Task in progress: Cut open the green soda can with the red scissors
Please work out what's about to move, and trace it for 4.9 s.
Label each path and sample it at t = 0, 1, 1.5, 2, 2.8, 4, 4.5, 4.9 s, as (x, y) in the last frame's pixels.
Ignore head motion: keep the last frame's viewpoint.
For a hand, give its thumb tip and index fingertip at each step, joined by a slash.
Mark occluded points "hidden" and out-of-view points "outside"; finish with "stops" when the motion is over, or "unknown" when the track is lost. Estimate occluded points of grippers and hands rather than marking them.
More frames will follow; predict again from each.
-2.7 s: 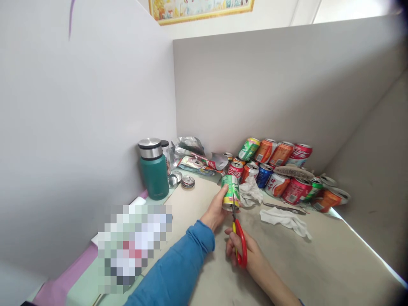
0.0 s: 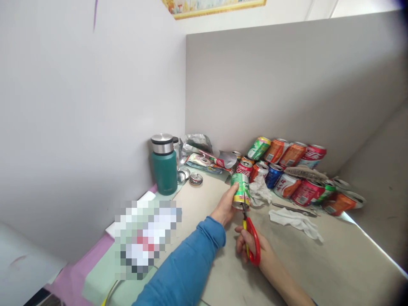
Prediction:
red scissors: (249, 233) (252, 231) (252, 232) (253, 227) (256, 218) (256, 221) (260, 219) (255, 220)
left hand: (238, 182)/(248, 189) (241, 182)/(240, 183) (237, 181)/(251, 190) (241, 178)/(245, 184) (243, 182)/(251, 192) (244, 184)/(246, 185) (246, 184)/(252, 195) unknown

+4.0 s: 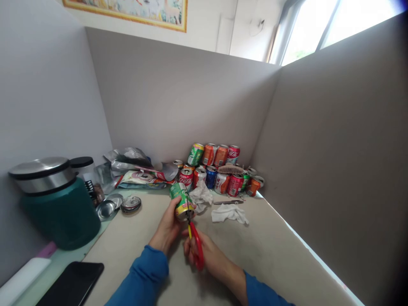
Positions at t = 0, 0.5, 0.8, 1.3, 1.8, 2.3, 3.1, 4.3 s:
left hand: (182, 197)/(186, 197) (185, 196)/(192, 206) unknown
right hand: (188, 236)/(183, 239) (188, 234)/(184, 235) (186, 238)/(181, 242) (184, 236)/(184, 238) (186, 234)/(181, 244) (187, 229)/(187, 239) (194, 227)/(184, 244) (189, 229)/(183, 247)

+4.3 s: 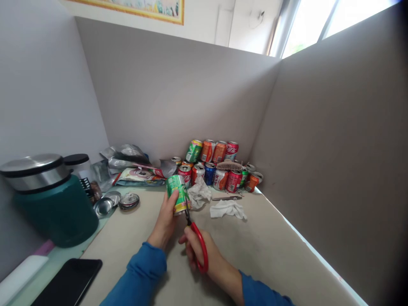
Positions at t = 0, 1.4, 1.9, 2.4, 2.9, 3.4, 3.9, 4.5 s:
green soda can: (178, 195) (185, 201) (183, 200) (182, 198) (187, 202) (185, 201) (182, 199) (186, 202)
red scissors: (194, 237) (197, 234) (199, 236) (200, 237) (201, 239) (198, 237) (199, 237) (201, 232)
left hand: (179, 190)/(180, 187) (180, 191)/(191, 200) unknown
right hand: (187, 225)/(181, 242) (188, 221)/(183, 238) (191, 219)/(182, 240) (189, 220)/(185, 242) (191, 222)/(187, 240) (189, 222)/(185, 244) (189, 222)/(185, 243) (193, 218)/(187, 239)

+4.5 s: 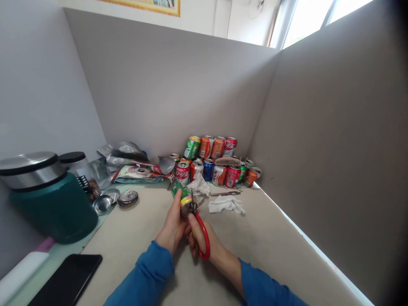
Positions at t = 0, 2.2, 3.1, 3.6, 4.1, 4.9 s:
right hand: (190, 213)/(185, 234) (189, 224)/(186, 236) (191, 216)/(180, 229) (186, 220)/(181, 236) stops

